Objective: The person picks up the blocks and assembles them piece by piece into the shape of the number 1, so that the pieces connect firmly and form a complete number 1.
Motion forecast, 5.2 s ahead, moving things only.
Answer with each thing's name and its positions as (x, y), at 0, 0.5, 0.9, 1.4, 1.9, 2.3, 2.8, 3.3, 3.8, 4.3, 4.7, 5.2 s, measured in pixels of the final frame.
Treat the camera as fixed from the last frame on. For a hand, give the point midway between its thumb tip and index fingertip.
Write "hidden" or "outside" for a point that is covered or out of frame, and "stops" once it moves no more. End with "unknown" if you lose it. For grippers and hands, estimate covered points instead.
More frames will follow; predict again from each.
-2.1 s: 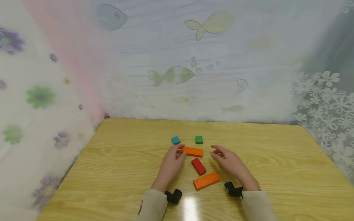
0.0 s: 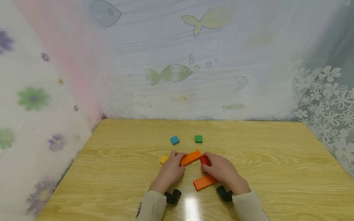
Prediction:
long orange block: (191, 158) (192, 164) (193, 167) (193, 174) (195, 175) stops
red rectangular block: (205, 161) (208, 161) (210, 160) (212, 157) (210, 157) (203, 161) (200, 164) (198, 165) (196, 164) stops
long orange block: (206, 181) (206, 181) (206, 181) (209, 183) (210, 184) (210, 188) stops
left hand: (184, 160) (186, 164) (185, 167) (185, 174) (187, 176) stops
right hand: (201, 160) (204, 157) (206, 155) (208, 153) (206, 153) (199, 158) (197, 161) (196, 161) (195, 161) (196, 160) (198, 165) (202, 181)

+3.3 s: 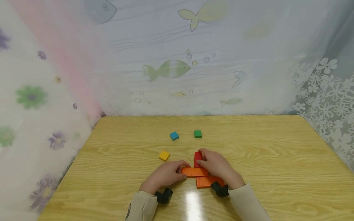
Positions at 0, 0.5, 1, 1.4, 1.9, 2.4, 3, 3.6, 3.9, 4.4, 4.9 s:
long orange block: (210, 182) (210, 182) (210, 182) (210, 182) (210, 182) (211, 183) (217, 182) (223, 172) (222, 166) (222, 158) (210, 148)
right hand: (196, 156) (195, 156) (196, 155) (198, 160) (202, 175) (210, 184) (214, 185) (221, 174) (220, 167) (216, 151) (207, 142)

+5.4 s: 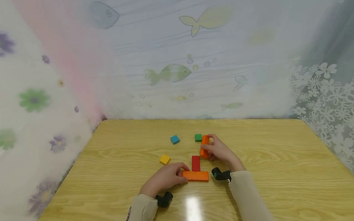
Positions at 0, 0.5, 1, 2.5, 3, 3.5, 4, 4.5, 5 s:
long orange block: (195, 176) (196, 176) (195, 176) (196, 180) (196, 183) (196, 186) stops
red rectangular block: (196, 163) (196, 163) (196, 163) (196, 166) (195, 169) stops
long orange block: (205, 147) (202, 145) (199, 144) (196, 147) (195, 150) (195, 153) stops
right hand: (202, 141) (199, 139) (196, 139) (194, 142) (193, 144) (193, 147) stops

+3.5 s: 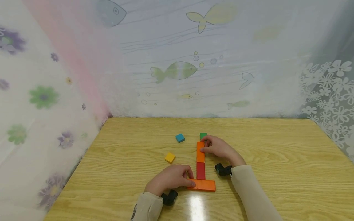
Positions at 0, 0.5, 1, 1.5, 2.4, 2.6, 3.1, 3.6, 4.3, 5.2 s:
right hand: (199, 146) (198, 146) (199, 146) (199, 146) (199, 145) (200, 143) (206, 138) (207, 134) (202, 135) (201, 137)

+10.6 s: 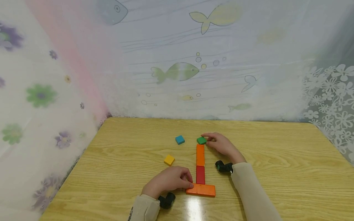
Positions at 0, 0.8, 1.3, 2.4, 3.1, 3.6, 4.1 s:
small blue square block: (180, 139) (180, 139) (180, 139) (180, 139) (182, 141) (185, 141) (190, 141)
left hand: (191, 184) (191, 181) (187, 162) (177, 136) (181, 140) (183, 141) (187, 141)

